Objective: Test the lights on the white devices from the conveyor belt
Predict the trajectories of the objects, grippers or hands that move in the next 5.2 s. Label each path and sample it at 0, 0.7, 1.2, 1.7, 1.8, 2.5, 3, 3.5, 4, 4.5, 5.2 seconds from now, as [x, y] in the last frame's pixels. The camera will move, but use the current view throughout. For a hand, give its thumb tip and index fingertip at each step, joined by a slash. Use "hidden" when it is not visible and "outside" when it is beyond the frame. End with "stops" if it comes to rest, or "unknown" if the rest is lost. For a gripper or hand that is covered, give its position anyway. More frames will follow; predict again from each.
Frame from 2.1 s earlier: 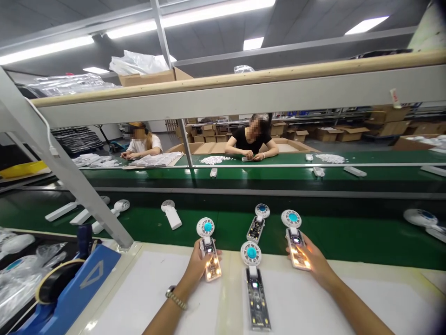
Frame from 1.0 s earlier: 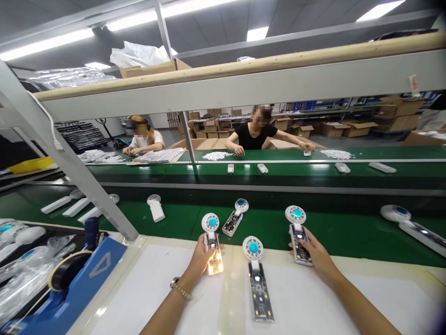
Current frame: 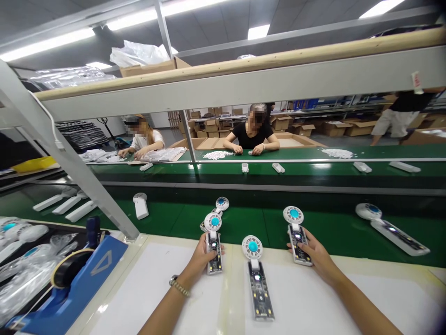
white handheld fan with blue center: [213, 243] [214, 242] [214, 242] [222, 238] [224, 223] [132, 218] stops
white handheld fan with blue center: [298, 236] [297, 236] [298, 235] [301, 232] [287, 216] [258, 211] [262, 216] [254, 226] [253, 232] [251, 237] [254, 237]
white handheld fan with blue center: [257, 277] [257, 277] [257, 277] [257, 277] [257, 277] [269, 268] [220, 266] [218, 260] stops
left hand: [218, 252]/[215, 235] [219, 251]/[215, 235] [217, 245]/[214, 234] [215, 214]/[220, 224] [221, 211]/[214, 207] [265, 291]/[263, 265] [233, 266]/[226, 257] [229, 261]/[224, 253] [228, 256]/[223, 251] stops
right hand: [298, 240]/[300, 227] [297, 240]/[299, 227] [299, 240]/[299, 226] [302, 213]/[292, 221] [300, 207]/[299, 206] [253, 213]/[261, 209] [265, 214]/[259, 215] [255, 234]/[251, 223] [253, 243]/[249, 229] [250, 250]/[247, 233] [252, 242]/[247, 232]

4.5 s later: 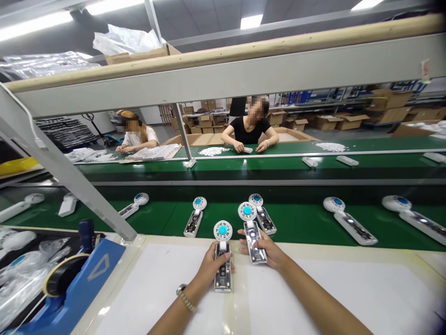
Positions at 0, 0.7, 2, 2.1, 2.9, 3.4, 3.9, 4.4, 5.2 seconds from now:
white handheld fan with blue center: [252, 233] [252, 233] [139, 218] stops
white handheld fan with blue center: [262, 213] [262, 213] [277, 249] [285, 252] stops
left hand: [230, 252]/[225, 247] [229, 254]/[225, 247] [223, 252]/[222, 241] [224, 254]/[223, 242] [230, 258]/[225, 243] [230, 258]/[224, 242] [230, 258]/[225, 242] [230, 258]/[224, 241] [233, 263]/[226, 241]
right hand: [253, 245]/[248, 229] [254, 238]/[248, 227] [276, 245]/[281, 225] [283, 248]/[286, 230] [285, 248]/[285, 233] [284, 248]/[284, 233] [284, 249]/[284, 233] [284, 249]/[284, 233] [282, 255]/[284, 233]

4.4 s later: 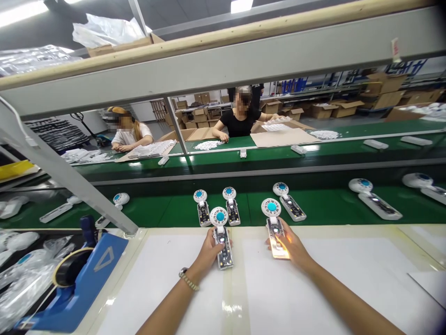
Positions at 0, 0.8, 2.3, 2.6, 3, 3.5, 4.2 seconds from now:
white handheld fan with blue center: [222, 237] [226, 236] [199, 250] [190, 202] [144, 190] stops
white handheld fan with blue center: [276, 229] [274, 228] [287, 244] [267, 197] [256, 189] stops
white handheld fan with blue center: [231, 206] [231, 206] [231, 206] [231, 206] [170, 208] [231, 223] [235, 227]
white handheld fan with blue center: [289, 201] [289, 201] [289, 201] [289, 201] [217, 207] [256, 223] [256, 226]
left hand: [227, 242]/[221, 228] [229, 246]/[223, 228] [210, 223]/[226, 240] [202, 196]/[201, 199] [180, 207]/[176, 213] [236, 227]/[232, 222] [243, 235]/[238, 225]
right hand: [276, 231]/[277, 217] [275, 236]/[277, 217] [284, 215]/[275, 232] [269, 190]/[271, 188] [214, 210]/[218, 206] [256, 222]/[257, 209] [256, 230]/[257, 215]

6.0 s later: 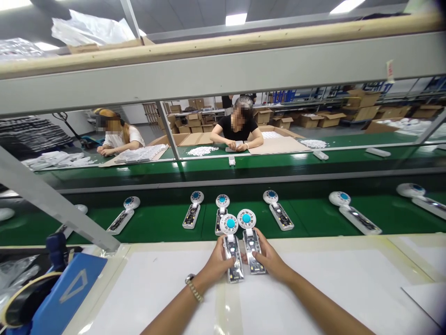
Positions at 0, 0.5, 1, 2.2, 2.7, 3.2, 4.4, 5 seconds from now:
white handheld fan with blue center: [233, 248] [234, 248] [234, 263] [179, 215] stops
white handheld fan with blue center: [251, 241] [253, 240] [279, 268] [266, 203] stops
white handheld fan with blue center: [221, 212] [221, 212] [221, 212] [189, 221] [235, 247] [231, 243] stops
white handheld fan with blue center: [278, 209] [278, 209] [278, 209] [238, 220] [256, 238] stops
left hand: [240, 258]/[234, 238] [239, 259]/[234, 238] [229, 249]/[235, 248] [198, 225]/[196, 221] [233, 238]/[233, 234] [233, 244]/[232, 235] [238, 247]/[235, 234] [235, 247]/[232, 229]
right hand: [253, 250]/[252, 228] [254, 250]/[252, 227] [267, 244]/[255, 252] [231, 223]/[233, 221] [255, 239]/[254, 230] [254, 240]/[255, 226] stops

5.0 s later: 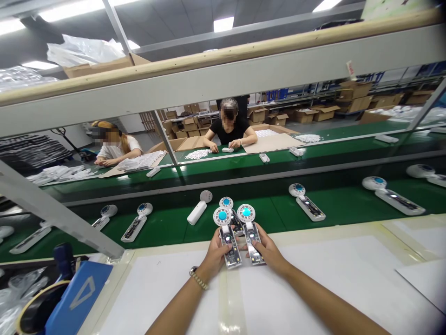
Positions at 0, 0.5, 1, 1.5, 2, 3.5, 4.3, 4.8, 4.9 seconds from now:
white handheld fan with blue center: [228, 237] [231, 239] [232, 240] [228, 242] [216, 221] [158, 222] stops
white handheld fan with blue center: [251, 234] [251, 234] [251, 235] [250, 237] [286, 214] [257, 206] stops
white handheld fan with blue center: [231, 213] [231, 213] [231, 213] [231, 213] [231, 213] [230, 235] stops
white handheld fan with blue center: [307, 202] [307, 202] [307, 202] [307, 202] [307, 202] [247, 232] [250, 237] stops
left hand: [234, 244]/[231, 227] [237, 249]/[233, 229] [239, 250]/[235, 230] [232, 240]/[235, 233] [216, 208]/[216, 214] [235, 240]/[231, 229] stops
right hand: [252, 239]/[252, 222] [252, 241]/[253, 221] [252, 240]/[253, 222] [254, 240]/[251, 227] [285, 201]/[281, 211] [249, 235]/[247, 221] stops

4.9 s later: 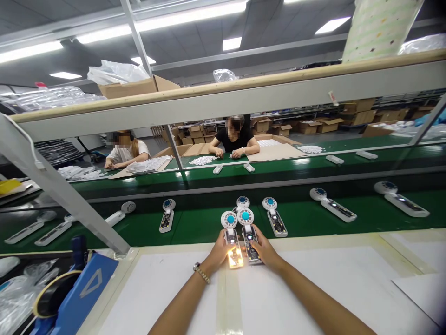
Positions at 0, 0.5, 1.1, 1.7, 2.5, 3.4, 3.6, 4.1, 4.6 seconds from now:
white handheld fan with blue center: [233, 239] [233, 239] [234, 239] [234, 240] [236, 216] [211, 214] [205, 214] stops
white handheld fan with blue center: [249, 236] [249, 237] [251, 241] [252, 241] [301, 211] [290, 209] stops
white handheld fan with blue center: [275, 217] [275, 217] [275, 217] [275, 217] [275, 217] [210, 224] [223, 235] [223, 230] [227, 232]
white handheld fan with blue center: [332, 205] [332, 205] [332, 205] [332, 205] [332, 205] [255, 224] [249, 231] [244, 227] [245, 228]
left hand: [237, 244]/[233, 232] [237, 245]/[233, 232] [238, 249]/[234, 233] [239, 249]/[235, 232] [239, 210]/[238, 215] [219, 223]/[218, 222] [232, 234]/[231, 232] [233, 243]/[229, 232] [237, 245]/[235, 233]
right hand: [249, 239]/[249, 224] [249, 241]/[249, 224] [251, 247]/[250, 227] [251, 248]/[250, 228] [293, 206]/[294, 210] [250, 224]/[251, 220] [249, 230]/[249, 221] [250, 236]/[251, 223] [251, 238]/[251, 223]

